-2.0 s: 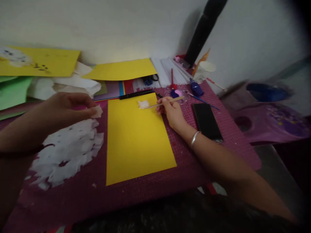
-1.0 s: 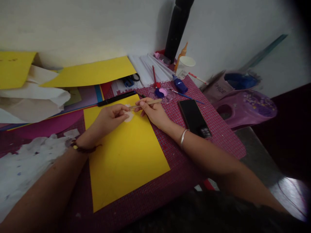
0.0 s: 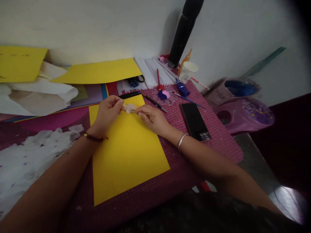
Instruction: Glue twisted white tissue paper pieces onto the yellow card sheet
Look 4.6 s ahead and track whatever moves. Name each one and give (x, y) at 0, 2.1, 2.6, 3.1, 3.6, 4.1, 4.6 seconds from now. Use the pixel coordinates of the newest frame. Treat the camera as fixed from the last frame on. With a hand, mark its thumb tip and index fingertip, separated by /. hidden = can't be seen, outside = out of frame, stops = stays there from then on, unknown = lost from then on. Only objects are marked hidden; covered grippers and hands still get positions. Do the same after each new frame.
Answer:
thin wooden craft tool: (143, 113) (148, 107) (145, 111) (141, 122) (149, 110) (148, 113) (147, 113)
white tissue paper square: hidden hidden hidden hidden hidden (69, 141) (75, 133)
right hand: (138, 114)/(134, 116) (143, 104)/(141, 108) (140, 108)/(139, 112) (139, 123)/(132, 124) (144, 107)/(143, 111) (139, 111)/(141, 115) (138, 110)/(140, 115)

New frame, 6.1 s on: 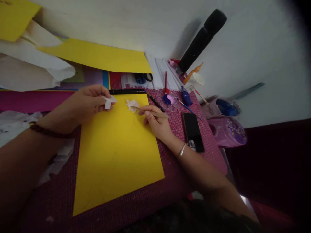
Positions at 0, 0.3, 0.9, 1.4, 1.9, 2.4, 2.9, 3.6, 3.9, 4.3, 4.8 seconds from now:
thin wooden craft tool: (151, 113) (153, 111) (151, 111) (152, 111) (152, 111) (152, 111) (151, 115) (152, 121) stops
white tissue paper square: (109, 103) (117, 108) (122, 108) (102, 107) stops
small white tissue scrap: hidden hidden (126, 118) (126, 118) (127, 118) (127, 115) (132, 115) (137, 118) stops
left hand: (112, 103)/(109, 97) (116, 107)/(117, 105) (120, 110)/(122, 106) (104, 102)/(101, 102) (125, 115)/(122, 116) (127, 117)/(126, 115) (133, 114)/(129, 116) (138, 117)/(136, 114) (135, 116)/(134, 114) (137, 115)/(135, 116) (140, 120)/(133, 124)
right hand: (144, 111)/(140, 111) (147, 108)/(143, 108) (147, 108)/(144, 109) (146, 107)/(144, 109) (146, 108)/(143, 109) (146, 108)/(143, 110) (144, 112)/(141, 114) (139, 119)/(141, 124) (140, 118)/(142, 123) (140, 119)/(142, 123) (139, 120)/(141, 120)

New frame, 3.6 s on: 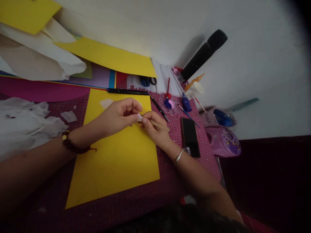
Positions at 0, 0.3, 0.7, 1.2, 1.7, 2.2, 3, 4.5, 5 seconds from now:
thin wooden craft tool: (153, 122) (154, 122) (154, 121) (154, 121) (154, 122) (154, 117) (149, 116) (155, 116) (155, 112)
small white tissue scrap: (139, 118) (140, 117) (140, 118) (140, 117) (140, 119) (136, 132) stops
tiny white tissue scrap: hidden hidden hidden hidden (137, 120) (124, 121) (113, 118) stops
white tissue paper piece: hidden hidden hidden hidden hidden hidden hidden (122, 96) (128, 108)
left hand: (141, 117)/(138, 113) (138, 115)/(137, 114) (140, 114)/(137, 115) (142, 120)/(135, 122) (138, 119)/(135, 117) (125, 121)/(118, 120) unknown
right hand: (142, 118)/(142, 123) (143, 118)/(143, 123) (142, 118)/(143, 123) (142, 119)/(143, 120) (142, 116)/(142, 120) (145, 114)/(144, 115) (149, 108)/(141, 117) (147, 112)/(141, 111) (151, 109)/(144, 107)

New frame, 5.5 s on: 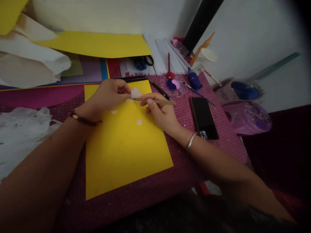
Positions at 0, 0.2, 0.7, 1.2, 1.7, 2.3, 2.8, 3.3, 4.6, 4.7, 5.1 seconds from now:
thin wooden craft tool: (153, 101) (149, 104) (145, 107) (157, 96) (159, 95) (160, 93) (160, 93) (159, 91) (143, 105) (162, 95) (159, 97)
white tissue paper piece: hidden hidden hidden (57, 61) (65, 104) (121, 103) (123, 106) (134, 98) (131, 94) hidden hidden
left hand: (128, 95)/(129, 95) (129, 92)/(128, 93) (123, 83)/(119, 86) (51, 59)/(55, 66) (72, 106)/(69, 105) (125, 106)/(121, 101) (125, 104)/(122, 99) (132, 97)/(129, 97) (124, 85)/(124, 87) (118, 78)/(117, 81) (72, 88)/(73, 91)
right hand: (146, 99)/(139, 100) (144, 104)/(136, 103) (143, 108)/(135, 108) (149, 91)/(147, 100) (151, 88)/(149, 97) (151, 86)/(150, 94) (149, 87)/(148, 94) (152, 83)/(150, 90) (143, 103)/(137, 105) (154, 91)/(147, 97) (150, 87)/(149, 99)

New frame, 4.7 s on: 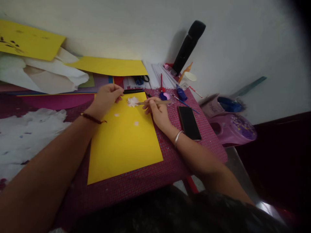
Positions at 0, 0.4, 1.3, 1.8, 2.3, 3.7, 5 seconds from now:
white tissue paper piece: hidden hidden (127, 104) (138, 104) (139, 106) (113, 96) (123, 105)
left hand: (122, 90)/(121, 92) (88, 96)/(89, 98) (129, 108)/(126, 102) (138, 108)/(134, 108) (142, 107)/(138, 110) (115, 94)/(108, 96) (123, 104)/(123, 104)
right hand: (148, 100)/(143, 104) (146, 97)/(144, 106) (146, 95)/(145, 103) (145, 97)/(144, 101) (141, 106)/(145, 103) (149, 96)/(148, 102) (139, 101)/(139, 102)

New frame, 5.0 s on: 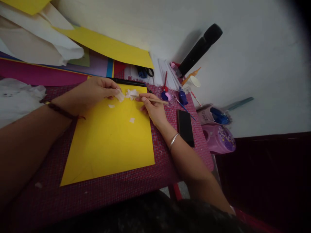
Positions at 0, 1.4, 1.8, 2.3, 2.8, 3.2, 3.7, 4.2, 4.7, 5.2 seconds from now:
thin wooden craft tool: (151, 100) (137, 107) (140, 108) (158, 101) (152, 99) (156, 98) (153, 100) (161, 100) (151, 101) (140, 105)
white tissue paper square: (106, 92) (106, 92) (106, 92) (109, 82) (123, 91) (132, 97) (132, 95) (133, 102) (134, 97) (130, 95)
left hand: (121, 94)/(120, 94) (96, 78)/(97, 79) (104, 93)/(99, 89) (106, 85)/(104, 83) unknown
right hand: (140, 95)/(139, 96) (136, 108)/(129, 107) (136, 106)/(131, 106) (149, 93)/(147, 101) (143, 92)/(140, 97) (150, 90)/(145, 96) (146, 93)/(143, 101) (158, 91)/(151, 98) (143, 97)/(140, 102) (137, 104)/(129, 104)

